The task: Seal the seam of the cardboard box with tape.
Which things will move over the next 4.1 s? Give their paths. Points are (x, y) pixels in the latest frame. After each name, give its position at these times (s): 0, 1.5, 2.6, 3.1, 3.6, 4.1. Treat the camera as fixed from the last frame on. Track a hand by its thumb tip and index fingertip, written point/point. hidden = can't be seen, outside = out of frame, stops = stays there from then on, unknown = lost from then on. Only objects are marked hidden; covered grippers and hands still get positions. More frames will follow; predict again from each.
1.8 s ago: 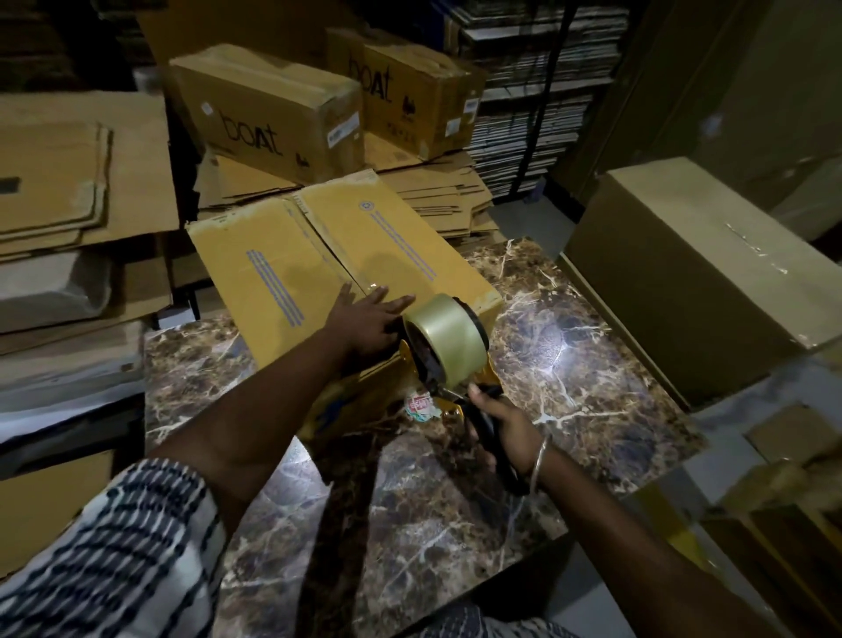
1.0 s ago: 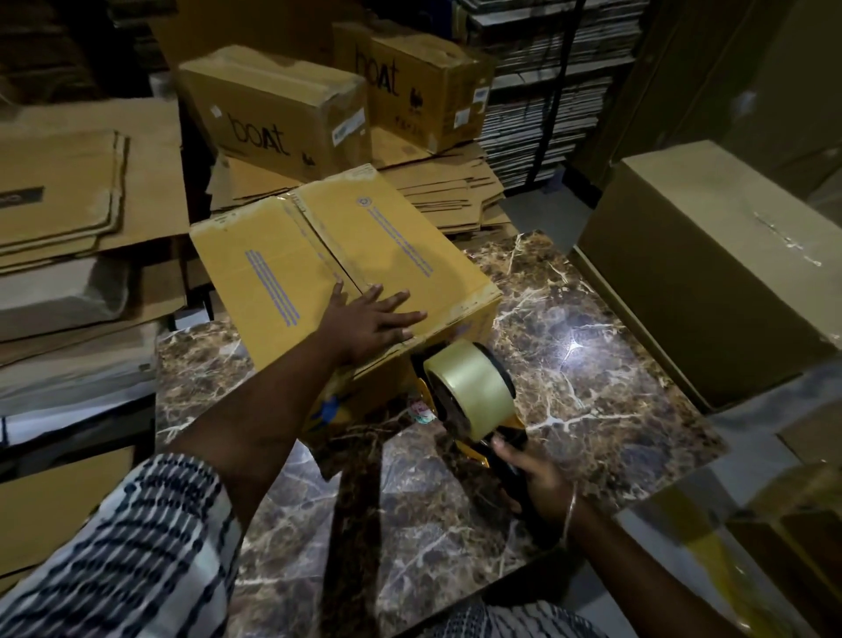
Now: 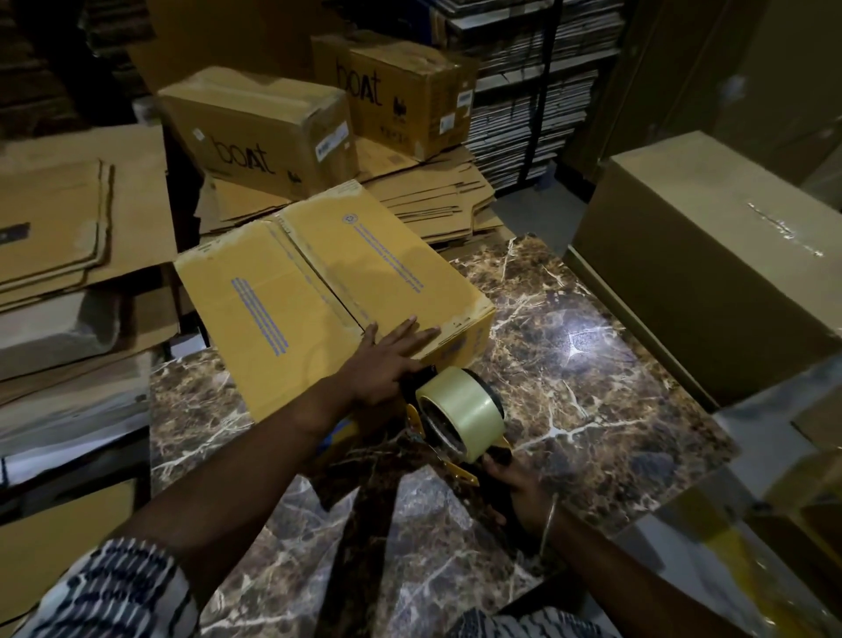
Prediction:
yellow cardboard box: (334, 305) (329, 314) (392, 351) stops
tape dispenser with clear tape roll: (463, 429) (510, 350) (386, 332) (354, 324) (347, 324) (317, 381)
left hand: (403, 380)/(431, 371) (408, 392)/(388, 377) (330, 384)/(362, 388) (322, 380)/(330, 394) (278, 412)/(273, 401) (249, 447)/(250, 451)
right hand: (474, 461)/(465, 463) (517, 380)/(498, 413) (406, 350)/(380, 396) (379, 336)/(361, 390) (375, 333)/(382, 394) (351, 391)/(375, 443)

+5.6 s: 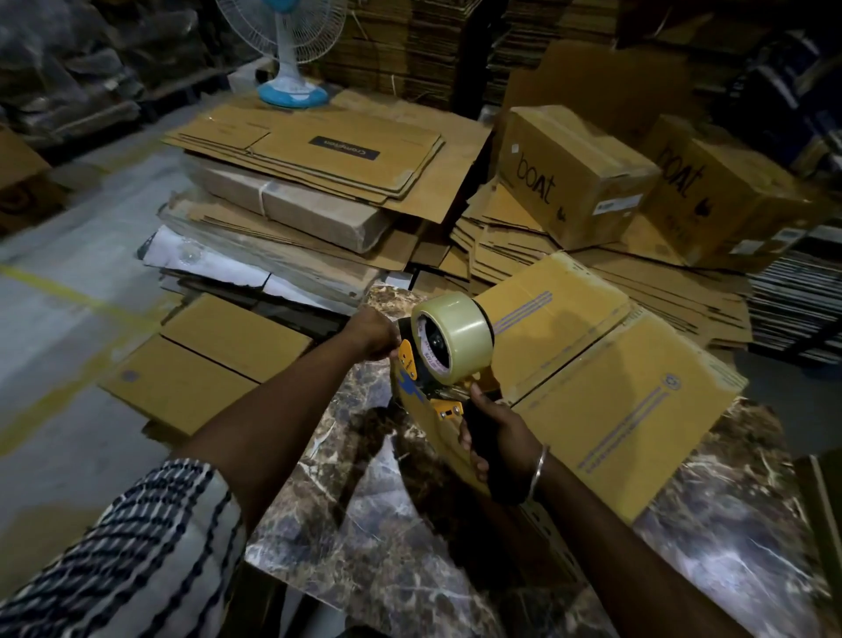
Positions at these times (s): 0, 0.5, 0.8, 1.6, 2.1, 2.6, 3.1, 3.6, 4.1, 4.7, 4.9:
yellow cardboard box: (566, 388) (566, 388) (566, 388) (575, 374) (582, 379) (583, 385) (578, 378) (605, 361) (605, 363) (614, 368) (612, 369)
tape dispenser with clear tape roll: (450, 366) (445, 374) (442, 374) (459, 359) (475, 374) (522, 424) (529, 418) (532, 376) (528, 377) (569, 441) (565, 441)
left hand: (388, 337)/(393, 339) (385, 333)/(387, 341) (387, 334)/(390, 344) (417, 327)/(422, 329) (428, 328)/(427, 341) (424, 320)/(418, 320) (429, 338)/(426, 328) (470, 310)/(467, 300) (477, 364)/(480, 327) (498, 380)/(511, 344) (517, 406)/(519, 383)
right hand: (467, 383)/(469, 440) (461, 396)/(470, 445) (458, 394)/(458, 431) (479, 381)/(485, 422) (496, 396)/(490, 434) (547, 456)/(547, 485) (550, 452)/(555, 489) (549, 403)/(543, 442) (546, 402)/(538, 442) (592, 474)/(576, 491) (589, 476)/(574, 492)

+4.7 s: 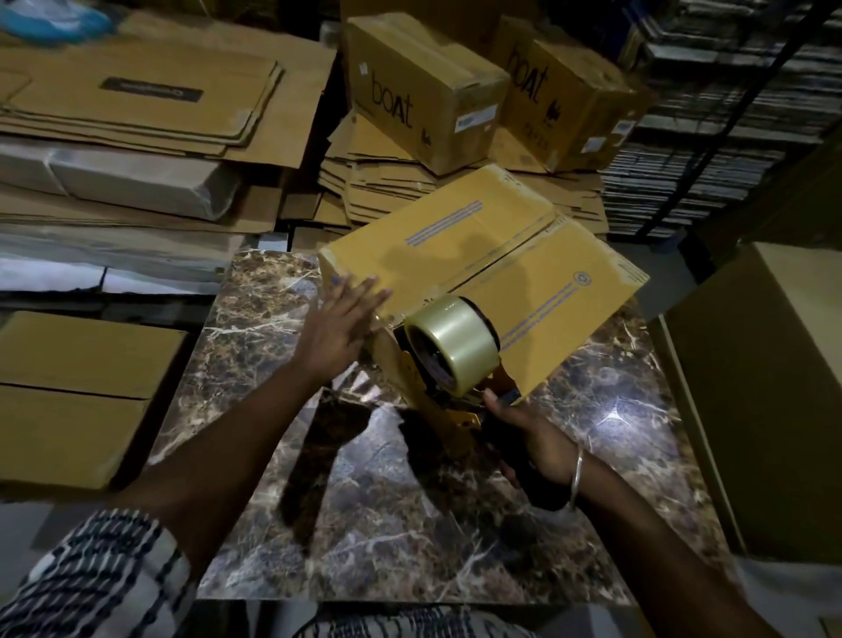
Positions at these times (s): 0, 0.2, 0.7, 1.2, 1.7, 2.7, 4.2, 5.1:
yellow cardboard box: (480, 283) (480, 284) (480, 270) (477, 271) (479, 268) (482, 256) (483, 261) (495, 257)
tape dispenser with clear tape roll: (454, 366) (450, 367) (424, 325) (451, 363) (448, 349) (486, 386) (515, 430) (578, 416)
left hand: (381, 324)/(386, 284) (402, 346)/(405, 321) (373, 318)/(393, 299) (380, 308)/(398, 293) (387, 347)/(399, 333) (431, 346)/(441, 318) (463, 378)/(482, 371) (478, 378)/(486, 358)
right hand: (477, 390)/(471, 409) (474, 393)/(469, 411) (443, 344)/(419, 370) (471, 384)/(459, 408) (468, 368)/(448, 387) (508, 415)/(490, 421) (536, 475)/(511, 456) (582, 448)/(576, 473)

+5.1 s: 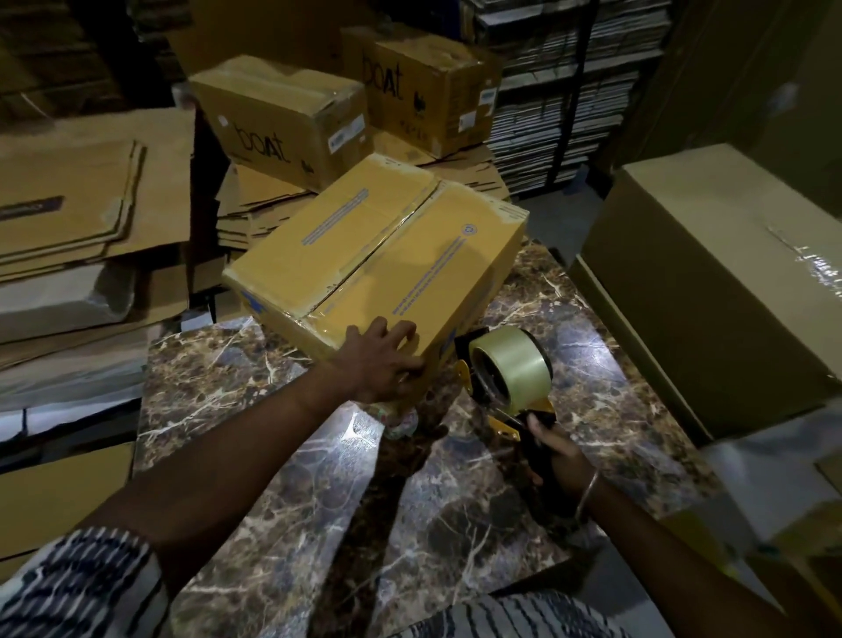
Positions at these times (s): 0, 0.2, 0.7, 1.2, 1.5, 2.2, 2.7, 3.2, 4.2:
yellow cardboard box: (378, 270) (374, 270) (374, 269) (376, 270) (382, 291) (401, 359) (415, 362) (404, 363) (366, 379)
tape dispenser with clear tape roll: (508, 387) (510, 380) (506, 370) (496, 360) (467, 348) (324, 386) (346, 377) (326, 385) (409, 322)
left hand: (412, 385)/(416, 362) (411, 384)/(415, 363) (416, 378)/(420, 341) (417, 371)/(409, 314) (383, 406)/(384, 348) (238, 500)/(271, 454) (205, 465)/(216, 436) (208, 492)/(219, 459) (361, 342)/(389, 344)
right hand: (520, 415)/(523, 440) (523, 409)/(515, 428) (518, 403)/(510, 434) (506, 397)/(492, 418) (475, 383)/(466, 410) (328, 429)/(324, 454) (343, 423)/(338, 449) (326, 423)/(318, 432) (424, 353)/(391, 370)

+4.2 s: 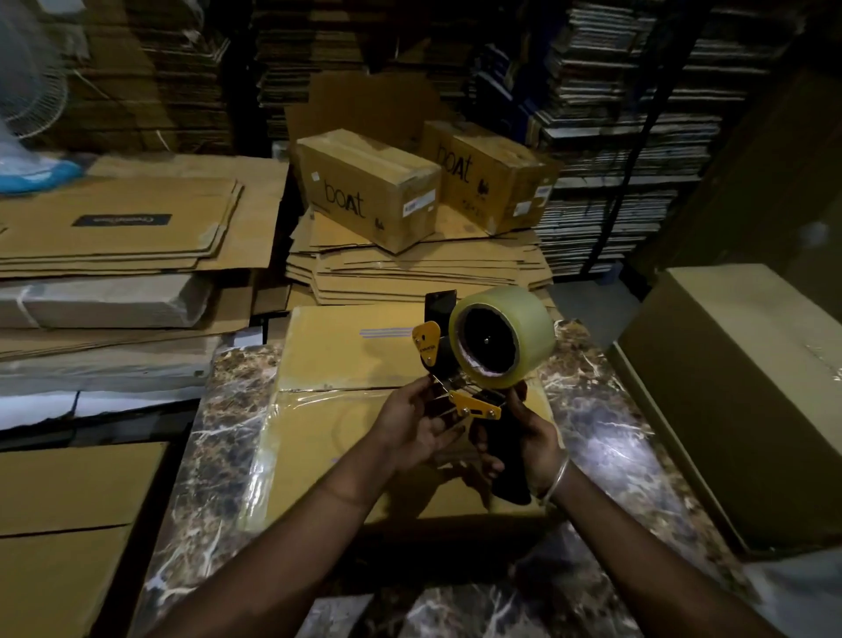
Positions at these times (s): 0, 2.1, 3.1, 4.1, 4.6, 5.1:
yellow cardboard box: (401, 414) (401, 414) (401, 414) (415, 428) (409, 425) (409, 420)
tape dispenser with clear tape roll: (489, 366) (570, 359) (565, 323) (562, 322) (580, 368) (582, 367)
left hand: (433, 379)/(457, 385) (503, 340)/(503, 338) (510, 295)/(493, 300) (507, 294)/(490, 310) (510, 297)/(494, 306) (520, 340)/(519, 323)
right hand: (503, 394)/(463, 406) (576, 386)/(564, 422) (566, 340)/(547, 376) (568, 336)/(556, 376) (593, 388)/(581, 440) (595, 386)/(585, 433)

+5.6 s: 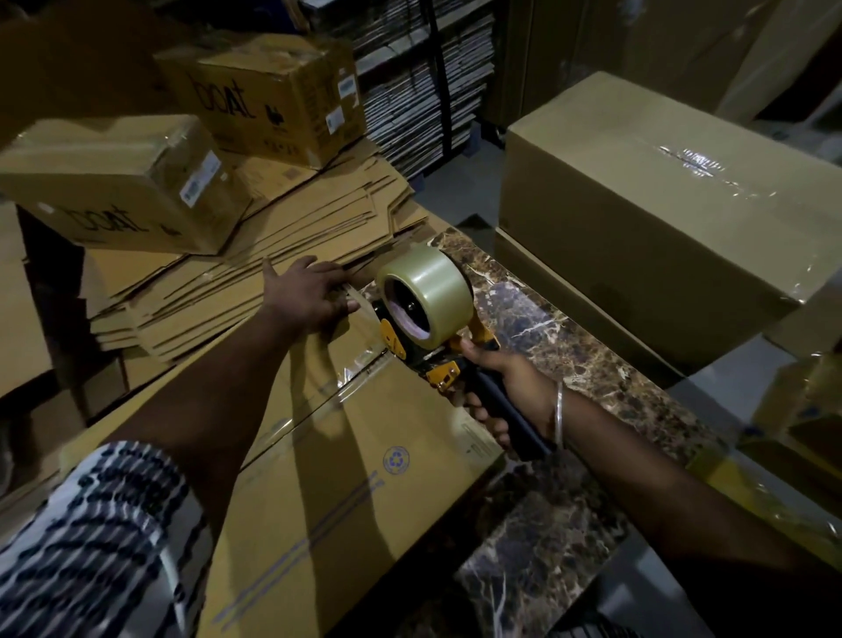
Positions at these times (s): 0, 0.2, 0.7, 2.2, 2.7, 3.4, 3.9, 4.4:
yellow cardboard box: (303, 447) (302, 445) (287, 449) (255, 446) (243, 444) (238, 443) stops
tape dispenser with clear tape roll: (430, 324) (474, 360) (473, 366) (477, 376) (488, 388) (547, 443) (537, 440) (520, 432)
left hand: (357, 302)/(349, 273) (358, 302)/(350, 274) (414, 350)/(410, 339) (414, 355)/(417, 342) (417, 347)/(414, 333) (413, 347)/(412, 339) (468, 382)/(465, 373) (461, 379)/(468, 374)
right hand: (457, 341)/(474, 403) (507, 380)/(524, 443) (507, 390)/(525, 455) (509, 404)/(535, 463) (529, 418)/(553, 467) (585, 479)/(576, 495) (572, 481)/(581, 510) (553, 470)/(544, 484)

